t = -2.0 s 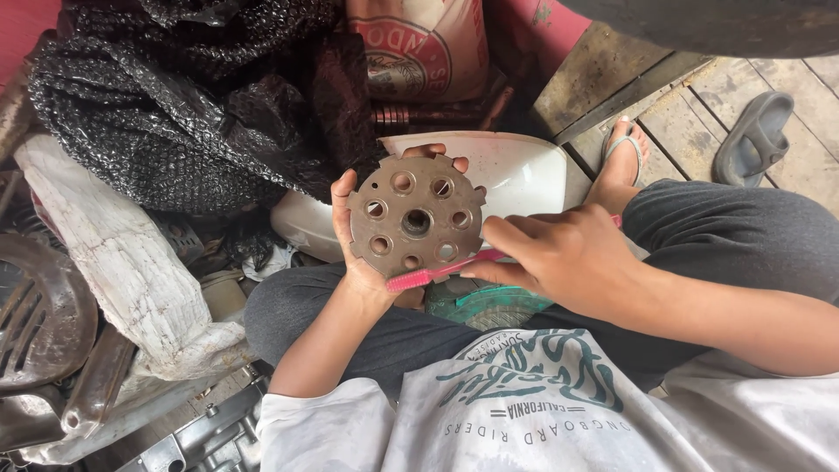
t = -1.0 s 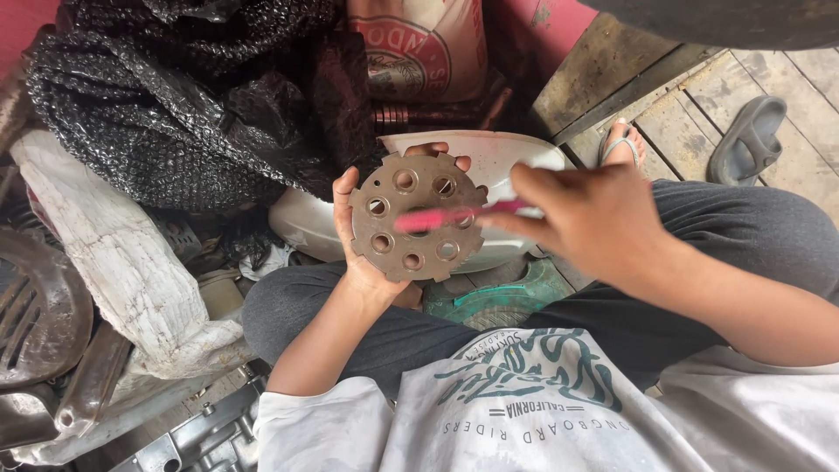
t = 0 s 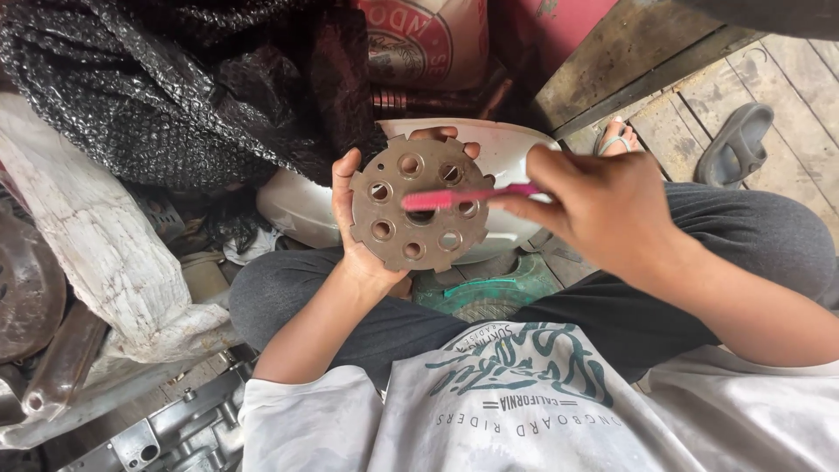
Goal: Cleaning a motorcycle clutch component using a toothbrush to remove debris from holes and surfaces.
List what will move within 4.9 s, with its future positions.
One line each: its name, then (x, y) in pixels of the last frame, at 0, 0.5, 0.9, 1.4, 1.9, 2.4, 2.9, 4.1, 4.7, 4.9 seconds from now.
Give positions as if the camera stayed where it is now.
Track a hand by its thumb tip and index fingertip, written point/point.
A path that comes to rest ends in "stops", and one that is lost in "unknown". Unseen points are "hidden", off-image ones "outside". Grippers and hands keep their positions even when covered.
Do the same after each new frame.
round metal clutch plate with holes: (419, 205) (428, 206) (431, 209) (434, 207) (431, 212) (426, 208) (414, 195) (424, 152) stops
pink toothbrush: (496, 193) (489, 216) (492, 218) (480, 249) (485, 229) (496, 188) (503, 161) (448, 173) (430, 219) (473, 137)
left hand: (353, 155)/(441, 129) (362, 158)/(449, 131) (365, 157)/(453, 133) (365, 156)/(450, 131) (366, 159)/(457, 136) (360, 161)/(449, 134) (341, 168)/(417, 117) (348, 115)/(431, 67) (345, 116)/(434, 73) (352, 116)/(439, 75)
right hand: (493, 202)/(545, 194) (491, 218)/(537, 206) (497, 219)/(547, 211) (486, 240)/(532, 230) (491, 231)/(540, 219) (497, 199)/(551, 199) (501, 180)/(552, 174) (500, 196)/(478, 168) (484, 218)/(447, 204) (508, 167)/(476, 147)

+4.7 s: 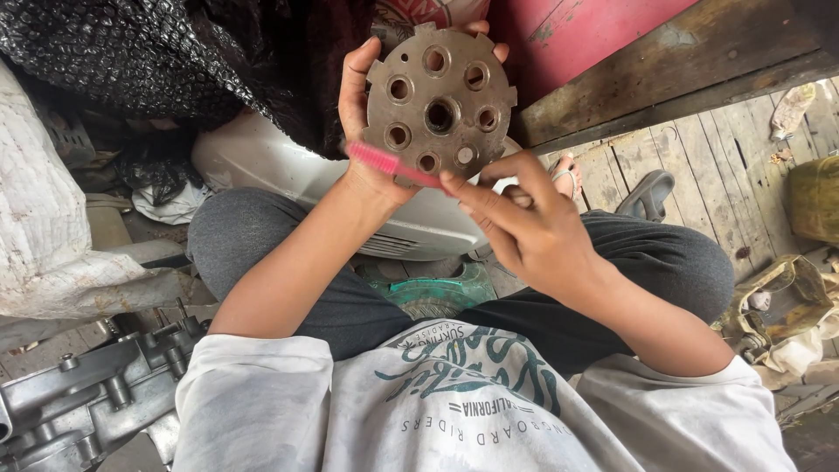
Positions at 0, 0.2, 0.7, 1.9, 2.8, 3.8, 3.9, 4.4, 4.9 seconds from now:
round metal clutch plate with holes: (439, 106) (443, 111) (447, 117) (448, 120) (450, 161) (439, 197) (433, 197) (432, 207) (426, 205)
pink toothbrush: (430, 181) (494, 105) (508, 96) (490, 95) (480, 139) (461, 196) (428, 243) (435, 232) (463, 187)
left hand: (369, 47)/(473, 28) (377, 48)/(478, 31) (384, 48)/(485, 33) (383, 55)/(491, 41) (406, 83)/(484, 89) (407, 121)/(470, 136) (393, 141)/(461, 140) (381, 150)/(455, 148) (380, 144)/(451, 142)
right hand: (481, 192)/(455, 166) (517, 144)/(499, 113) (526, 134)/(524, 105) (519, 138)/(503, 116) (518, 177)/(492, 164) (498, 222)/(481, 217) (480, 251)/(460, 239) (485, 241)/(458, 240) (492, 218)/(476, 215)

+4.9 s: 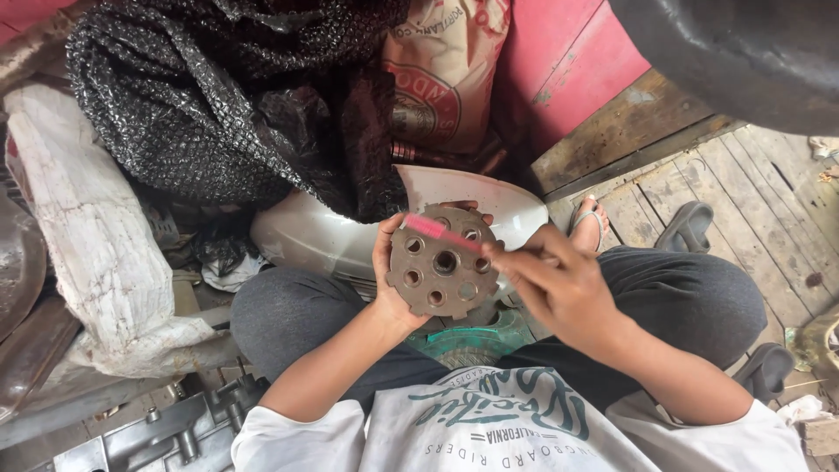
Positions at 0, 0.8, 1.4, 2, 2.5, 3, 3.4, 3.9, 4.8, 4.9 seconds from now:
round metal clutch plate with holes: (443, 261) (447, 262) (449, 260) (444, 258) (432, 252) (427, 250) (427, 246) (422, 245) hidden hidden
pink toothbrush: (472, 245) (484, 238) (442, 287) (484, 242) (487, 230) (480, 239) (501, 209) (489, 225) (487, 254) (460, 304)
left hand: (400, 213)/(462, 204) (406, 209)/(469, 200) (410, 208)/(469, 200) (405, 208)/(466, 197) (390, 206)/(458, 192) (379, 208)/(433, 197) (381, 202)/(439, 191) (374, 203)/(443, 185) unknown
right hand: (500, 271)/(485, 269) (508, 265)/(491, 261) (484, 287)/(469, 288) (511, 262)/(492, 259) (515, 255)/(497, 249) (512, 258)/(496, 252) (525, 242)/(509, 241) (514, 254)/(499, 252) (521, 268)/(504, 265) (504, 297)/(483, 298)

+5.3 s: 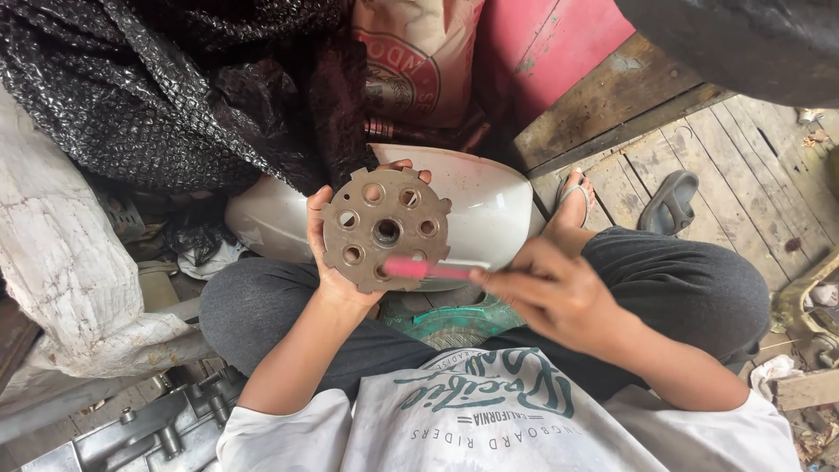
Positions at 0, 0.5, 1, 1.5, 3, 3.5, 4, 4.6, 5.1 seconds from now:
pink toothbrush: (459, 273) (451, 293) (470, 265) (490, 230) (492, 238) (488, 238) (465, 270) (457, 272) (474, 220)
right hand: (498, 276)/(484, 278) (493, 287)/(475, 288) (508, 274)/(490, 273) (520, 252)/(502, 251) (519, 259)/(504, 254) (516, 254)/(502, 253) (501, 274)/(487, 274) (495, 276)/(476, 273) (506, 244)/(485, 243)

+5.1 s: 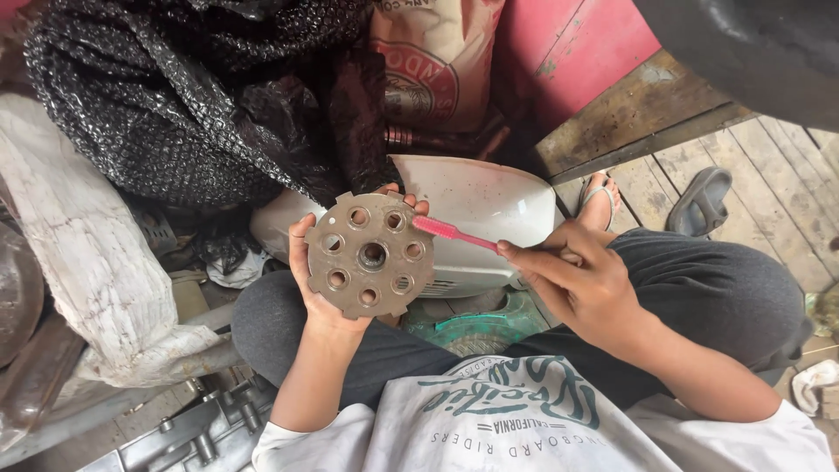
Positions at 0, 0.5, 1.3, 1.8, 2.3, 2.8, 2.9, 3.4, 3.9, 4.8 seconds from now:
round metal clutch plate with holes: (371, 256) (368, 254) (370, 254) (372, 254) (373, 257) (378, 258) (379, 258) (390, 253) (393, 256) (400, 264)
pink toothbrush: (482, 243) (463, 279) (465, 261) (475, 232) (435, 318) (445, 296) (465, 255) (440, 320) (456, 273) (471, 240)
left hand: (302, 219)/(390, 184) (303, 218)/(388, 184) (303, 221)/(385, 183) (302, 222)/(383, 181) (309, 222)/(382, 182) (310, 227)/(387, 193) (315, 228)/(393, 195) (324, 228)/(396, 197) (329, 230)/(402, 200) (338, 230)/(414, 199)
right hand: (516, 265)/(494, 265) (505, 284)/(480, 287) (502, 274)/(480, 276) (509, 253)/(491, 253) (478, 315)/(454, 318) (483, 303)/(466, 300) (497, 273)/(484, 266) (484, 316)/(460, 310) (490, 279)/(478, 274) (494, 263)/(486, 258)

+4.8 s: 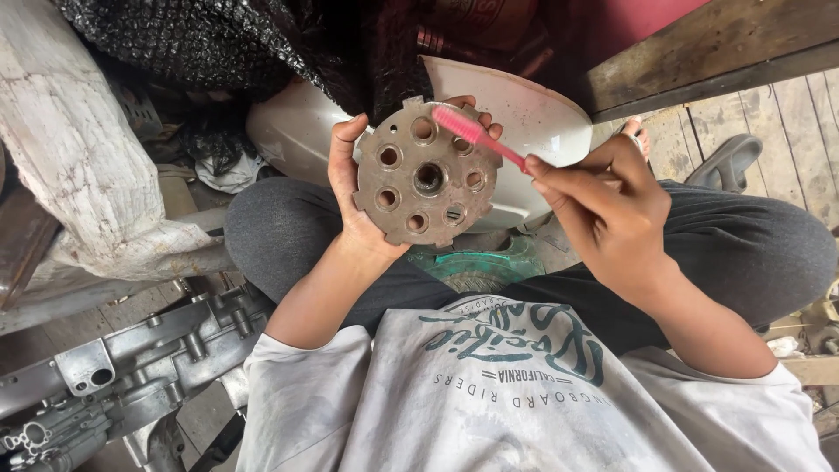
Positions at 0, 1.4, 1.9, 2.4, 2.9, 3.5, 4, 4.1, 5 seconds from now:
pink toothbrush: (511, 155) (488, 127) (458, 162) (429, 201) (438, 197) (470, 175) (455, 200) (472, 168) (499, 135)
left hand: (359, 122)/(452, 96) (355, 121)/(451, 102) (359, 122)/(446, 103) (362, 113)/(443, 103) (360, 124)/(447, 107) (370, 120)/(456, 107) (374, 118)/(460, 108) (377, 118)/(462, 109) unknown
right hand: (531, 185)/(526, 176) (523, 165)/(499, 157) (502, 184)/(471, 172) (484, 201)/(452, 196) (487, 206)/(459, 201) (512, 198)/(486, 193) (502, 208)/(473, 203) (515, 188)/(489, 180) (539, 162)/(517, 154)

